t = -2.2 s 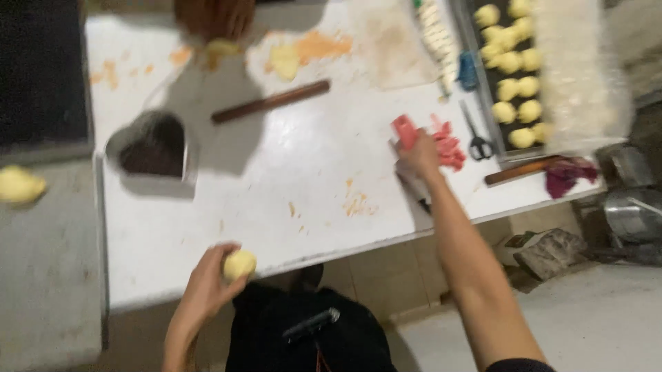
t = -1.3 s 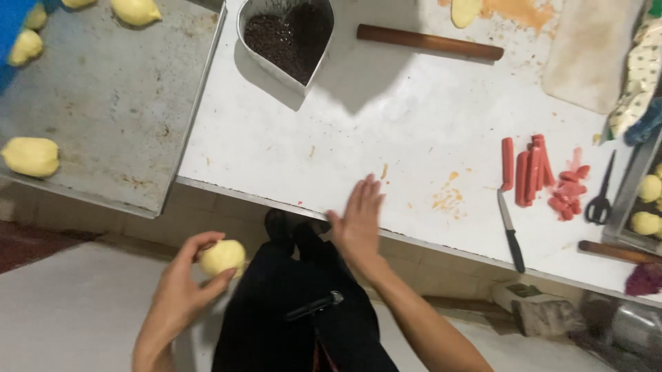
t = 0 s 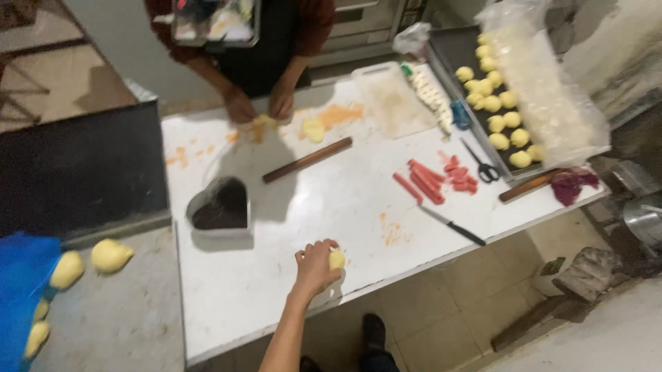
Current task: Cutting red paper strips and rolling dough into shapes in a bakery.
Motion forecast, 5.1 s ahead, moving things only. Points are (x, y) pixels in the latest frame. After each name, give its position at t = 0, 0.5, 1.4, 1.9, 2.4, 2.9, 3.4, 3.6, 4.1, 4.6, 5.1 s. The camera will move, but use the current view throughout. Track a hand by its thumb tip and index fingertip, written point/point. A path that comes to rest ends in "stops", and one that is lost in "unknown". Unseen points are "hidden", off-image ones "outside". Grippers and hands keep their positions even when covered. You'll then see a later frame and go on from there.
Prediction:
yellow dough piece: (335, 259) (347, 253) (348, 256) (353, 243) (374, 249) (312, 291) (304, 324) (290, 331) outside outside outside
crumpled blue cloth: (460, 115) (460, 115) (460, 115) (460, 115) (460, 115) (453, 110) (457, 118) (387, 185) (273, 273) (283, 255) (271, 250)
left hand: (337, 276)/(335, 249) (356, 269)/(340, 243) (329, 261)/(321, 259) (360, 247)/(342, 245) (379, 244)/(370, 240) (324, 297)/(300, 282) (314, 328)/(290, 319) (299, 340)/(275, 328) outside outside outside

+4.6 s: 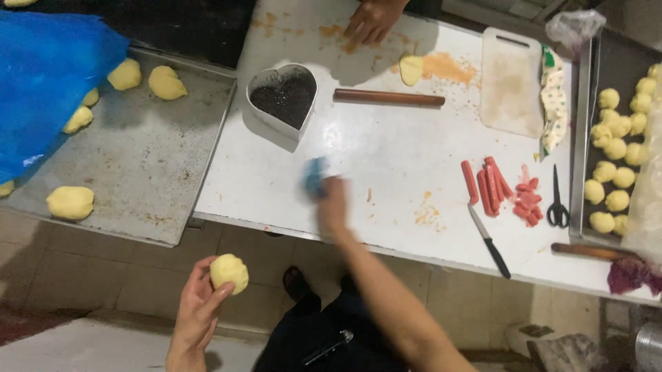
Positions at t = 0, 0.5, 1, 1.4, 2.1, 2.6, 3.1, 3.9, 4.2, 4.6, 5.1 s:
yellow dough piece: (229, 274) (251, 273) (330, 223) (376, 198) (374, 192) (374, 192) (374, 192) (376, 194) (386, 205) (378, 212) (389, 199)
crumpled blue cloth: (316, 178) (307, 166) (346, 235) (388, 232) (572, 147) stops
wooden rolling pin: (598, 252) (598, 252) (598, 252) (598, 252) (598, 252) (616, 265) (451, 232) (442, 222) (459, 220) (455, 226) (453, 218)
left hand: (230, 285)/(219, 261) (256, 284)/(244, 260) (340, 235)/(328, 216) (382, 210)/(374, 185) (391, 200)/(377, 163) (432, 202)/(425, 175) (483, 203)/(476, 214) (387, 209)/(372, 176) (399, 224)/(388, 199) (381, 206)/(370, 196) (409, 229)/(403, 199)
right hand: (326, 198)/(325, 186) (324, 186)/(320, 181) (380, 251)/(373, 231) (422, 241)/(417, 228) (617, 213)/(625, 216) (607, 258)/(603, 263) (454, 260)/(455, 252) (444, 238)/(449, 234) (458, 232)/(467, 218) (396, 209)/(392, 205) (448, 239)/(468, 228)

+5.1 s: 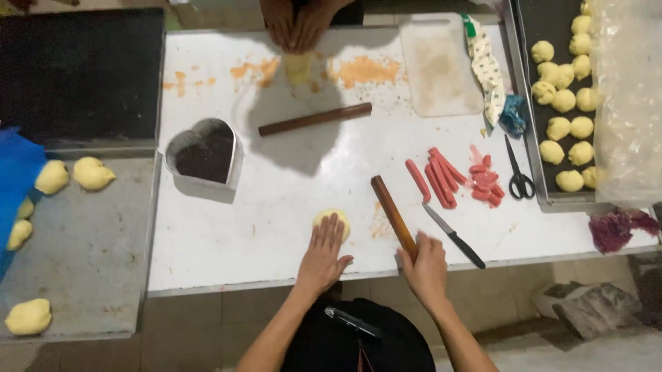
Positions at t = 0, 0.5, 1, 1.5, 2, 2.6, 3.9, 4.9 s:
wooden rolling pin: (400, 227) (332, 227) (329, 189) (328, 176) (329, 216) (339, 267) (332, 177) (391, 196)
left hand: (354, 253)/(342, 223) (311, 239)/(315, 221) (312, 170)/(296, 155) (311, 192)/(298, 172) (309, 199)/(297, 181) (308, 269)/(305, 253) (299, 228)/(294, 216) (319, 234)/(316, 232)
right hand: (398, 251)/(417, 234) (357, 232)/(349, 220) (340, 170)/(342, 151) (347, 187)/(350, 164) (346, 199)/(351, 181) (366, 266)/(360, 249) (354, 191)/(355, 170) (326, 206)/(323, 204)

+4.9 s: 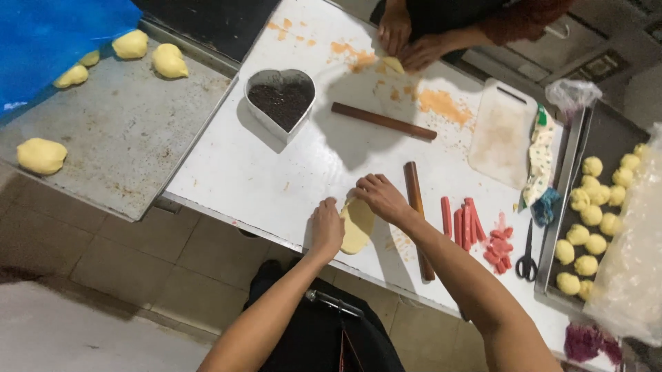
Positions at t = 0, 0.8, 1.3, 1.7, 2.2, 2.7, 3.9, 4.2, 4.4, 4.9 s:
yellow dough piece: (356, 222) (366, 229) (356, 232) (320, 213) (317, 202) (317, 202) (317, 202) (316, 209) (316, 207) (318, 203)
left hand: (341, 219)/(340, 216) (360, 228)/(358, 225) (327, 224)/(336, 217) (292, 199)/(294, 193) (284, 236)/(284, 212) (298, 245)/(304, 229) (290, 235)/(296, 212) (306, 192)/(303, 179) (313, 192)/(311, 187) (314, 189)/(318, 176)
right hand: (359, 199)/(357, 195) (377, 206)/(375, 204) (386, 248)/(382, 239) (354, 226)/(357, 225) (315, 249)/(328, 232) (301, 237)/(310, 221) (308, 249)/(318, 230) (337, 205)/(345, 199) (331, 201)/(336, 201) (333, 200)/(337, 187)

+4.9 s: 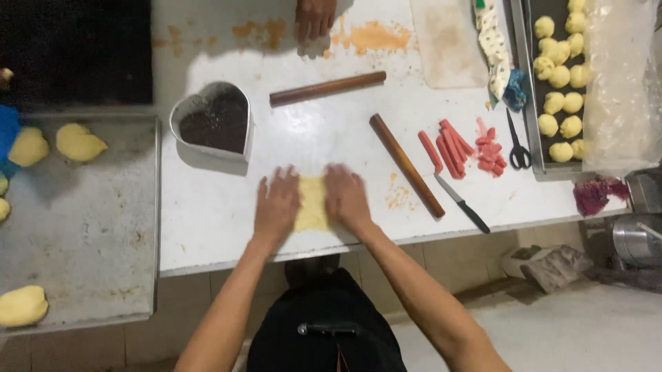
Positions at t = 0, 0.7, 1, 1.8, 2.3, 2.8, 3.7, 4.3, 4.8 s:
red sausage stick: (430, 151) (430, 151) (430, 151) (426, 146) (318, 241) (311, 181) hidden hidden hidden
left hand: (301, 193)/(298, 177) (304, 237)/(292, 207) (306, 228)/(291, 196) (247, 268)/(245, 251) (304, 238)/(309, 238) (299, 185)/(297, 177) (302, 201)/(309, 195) (314, 219)/(312, 203) (307, 211)/(302, 198)
right hand: (324, 193)/(321, 178) (331, 247)/(333, 218) (338, 244)/(338, 217) (434, 159)/(435, 156) (327, 240)/(319, 234) (327, 181)/(324, 170) (319, 197)/(314, 190) (313, 220)/(309, 203) (317, 211)/(315, 199)

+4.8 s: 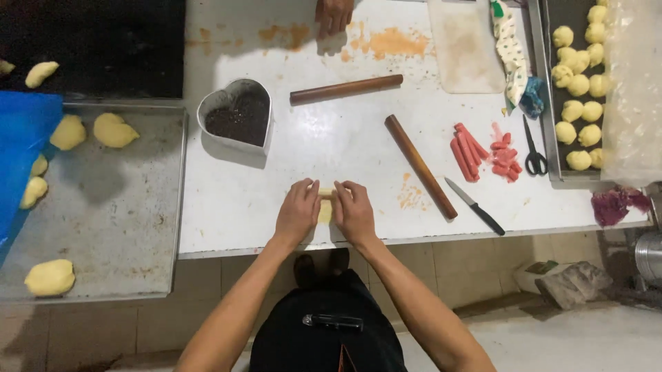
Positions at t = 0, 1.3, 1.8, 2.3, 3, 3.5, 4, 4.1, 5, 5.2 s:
yellow dough piece: (326, 200) (325, 219) (328, 223) (260, 177) (215, 180) stops
yellow dough piece: (50, 278) (50, 278) (50, 278) (50, 278) (57, 263) (327, 216) (337, 203) (335, 197) (337, 171) (337, 171)
wooden rolling pin: (421, 167) (421, 167) (421, 167) (421, 167) (421, 167) (421, 167) (421, 167) (421, 167) (339, 186) (338, 168)
left hand: (323, 199)/(319, 187) (323, 243)/(320, 224) (324, 237)/(325, 213) (264, 193)/(252, 172) (93, 256)/(59, 241) (312, 231)/(325, 214) (332, 208)/(320, 198) (332, 206)/(318, 193) (320, 177)/(309, 156) (322, 137)/(308, 118)
right hand: (332, 199)/(331, 188) (329, 239)/(327, 226) (361, 235)/(364, 213) (377, 240)/(379, 225) (371, 238)/(373, 222) (366, 221)/(369, 208) (353, 195)/(347, 192) (360, 195)/(357, 189) (351, 176)/(348, 159) (346, 140)/(347, 121)

